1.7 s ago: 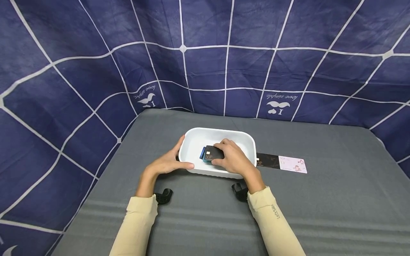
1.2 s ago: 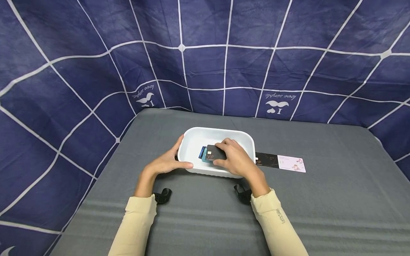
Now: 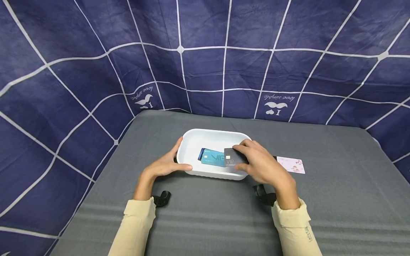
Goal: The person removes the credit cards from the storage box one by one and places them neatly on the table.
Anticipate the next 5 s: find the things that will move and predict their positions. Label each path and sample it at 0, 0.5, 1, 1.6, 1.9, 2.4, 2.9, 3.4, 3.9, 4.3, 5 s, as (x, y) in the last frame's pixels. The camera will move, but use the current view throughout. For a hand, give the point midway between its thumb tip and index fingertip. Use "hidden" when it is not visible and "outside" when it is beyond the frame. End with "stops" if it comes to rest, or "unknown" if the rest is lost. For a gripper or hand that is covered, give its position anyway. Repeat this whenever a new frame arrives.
black VIP card: (237, 158) (266, 156) (288, 155) (297, 158) (301, 159) (302, 161) (305, 164) (314, 166) stops
right hand: (231, 159) (260, 157) (281, 157) (293, 160) (296, 161) (298, 162) (302, 165) (313, 167) stops

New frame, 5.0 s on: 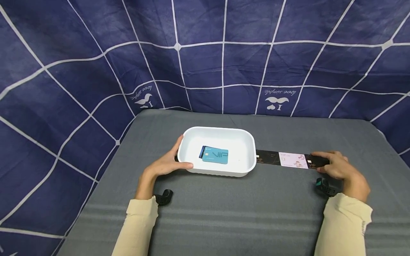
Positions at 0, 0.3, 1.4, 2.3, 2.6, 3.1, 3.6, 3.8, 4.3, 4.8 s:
right hand: (318, 162) (318, 162) (321, 157) (316, 154) (298, 147) (259, 143) (222, 145) (214, 143) (209, 150) (210, 156)

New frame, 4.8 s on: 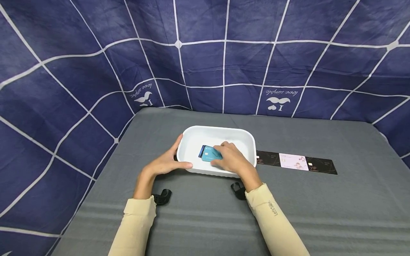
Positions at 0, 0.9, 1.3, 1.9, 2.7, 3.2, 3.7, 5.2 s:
teal VIP card: (215, 154) (215, 156) (215, 153) (214, 150) (220, 150) (236, 153) (256, 155) (268, 168)
right hand: (209, 156) (214, 158) (214, 155) (212, 153) (219, 152) (235, 156) (256, 158) (266, 170)

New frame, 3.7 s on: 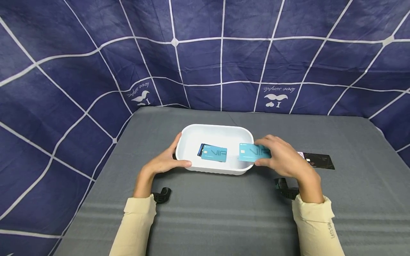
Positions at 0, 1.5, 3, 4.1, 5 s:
teal VIP card: (254, 153) (267, 165) (270, 169) (269, 170) (267, 172)
right hand: (254, 155) (265, 167) (268, 173) (268, 168) (248, 151)

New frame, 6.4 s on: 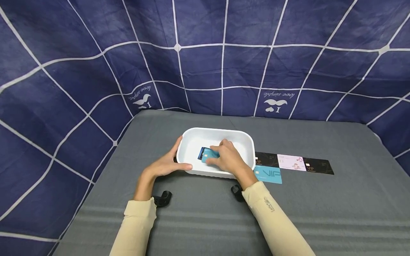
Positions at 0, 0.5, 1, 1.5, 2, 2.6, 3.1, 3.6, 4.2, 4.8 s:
teal VIP card: (214, 157) (214, 157) (213, 157) (212, 155) (211, 154) (209, 153) (209, 151) (219, 158) (250, 171) (285, 174)
right hand: (205, 155) (208, 159) (208, 159) (207, 158) (206, 156) (203, 154) (203, 154) (212, 161) (244, 173) (282, 177)

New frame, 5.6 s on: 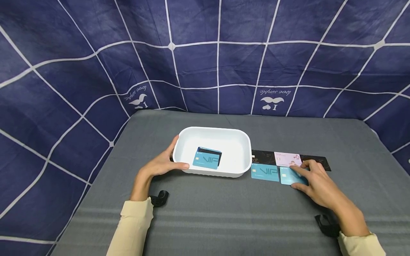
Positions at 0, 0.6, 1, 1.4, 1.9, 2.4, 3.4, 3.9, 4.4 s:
right hand: (292, 178) (290, 177) (289, 177) (291, 176) (292, 178) (292, 176) (292, 174) (281, 172) (245, 163)

